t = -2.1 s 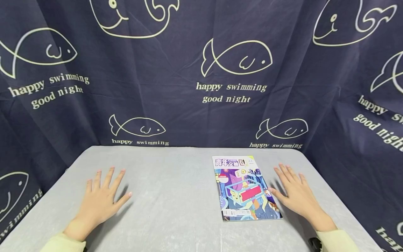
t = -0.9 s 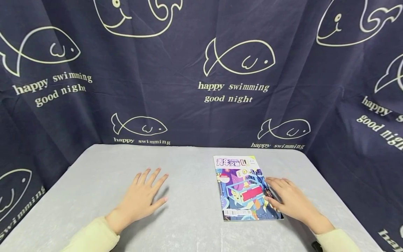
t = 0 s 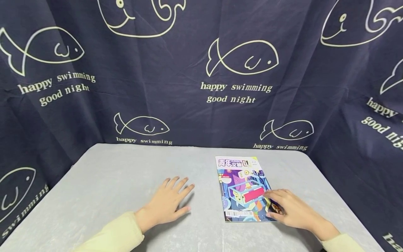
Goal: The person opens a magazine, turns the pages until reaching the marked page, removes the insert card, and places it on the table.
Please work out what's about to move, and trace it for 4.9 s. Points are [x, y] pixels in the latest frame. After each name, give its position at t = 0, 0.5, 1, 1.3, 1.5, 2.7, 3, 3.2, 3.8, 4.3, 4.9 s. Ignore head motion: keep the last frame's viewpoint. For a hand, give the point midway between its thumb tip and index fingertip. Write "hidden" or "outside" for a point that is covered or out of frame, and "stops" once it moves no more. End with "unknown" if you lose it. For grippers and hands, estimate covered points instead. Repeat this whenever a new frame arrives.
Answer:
left hand: [196, 197] [209, 205] [218, 209] [224, 211] [227, 211] [237, 215] [237, 215] [237, 215] [239, 216] [240, 213] [240, 208]
right hand: [270, 206] [269, 212] [271, 213] [272, 215] [273, 214] [273, 210] [275, 209] [277, 205] [275, 197] [275, 196] [276, 187]

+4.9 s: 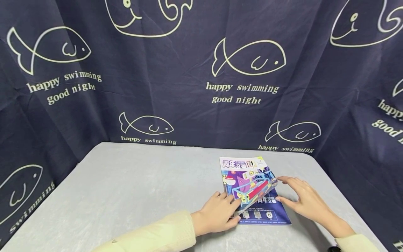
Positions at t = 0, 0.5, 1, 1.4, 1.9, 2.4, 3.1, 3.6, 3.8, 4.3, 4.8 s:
colorful illustrated magazine: [251, 190] [250, 189] [250, 189] [250, 189] [250, 189] [249, 190] [244, 189] [237, 189] [234, 189] [230, 189] [229, 189]
left hand: [245, 211] [243, 207] [242, 205] [240, 202] [240, 203] [239, 204] [235, 207] [232, 209] [229, 208] stops
right hand: [282, 190] [276, 200] [274, 208] [273, 210] [272, 213] [272, 214] [275, 215] [278, 213] [280, 213] [282, 210] [283, 208]

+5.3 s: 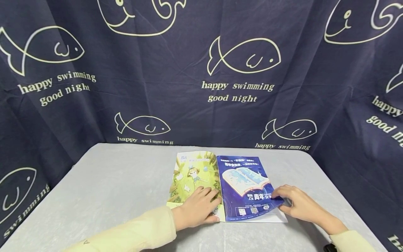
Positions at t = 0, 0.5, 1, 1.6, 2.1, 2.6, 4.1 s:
left hand: [225, 210] [227, 212] [232, 212] [236, 212] [236, 213] [236, 212] [233, 207]
right hand: [280, 203] [280, 200] [279, 196] [277, 192] [276, 190] [277, 190] [273, 197]

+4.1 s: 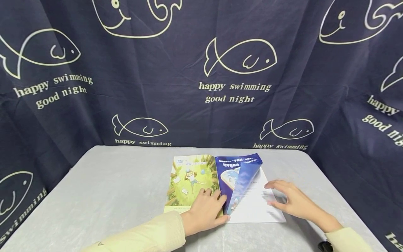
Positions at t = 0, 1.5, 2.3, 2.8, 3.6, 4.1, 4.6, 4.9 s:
right hand: [271, 197] [270, 210] [269, 214] [270, 214] [272, 213] [275, 214] stops

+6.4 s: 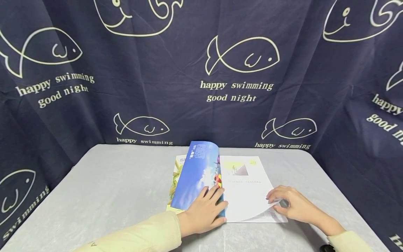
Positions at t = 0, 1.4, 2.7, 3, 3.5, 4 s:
right hand: [276, 206] [274, 198] [278, 188] [278, 187] [276, 190] [271, 202]

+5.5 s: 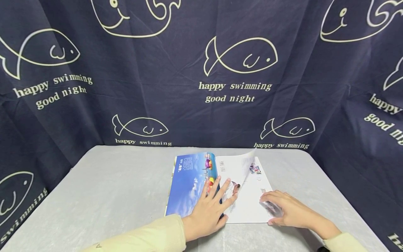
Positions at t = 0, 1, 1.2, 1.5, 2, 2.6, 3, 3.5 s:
right hand: [269, 214] [271, 214] [272, 214] [272, 215] [272, 216] [273, 218] stops

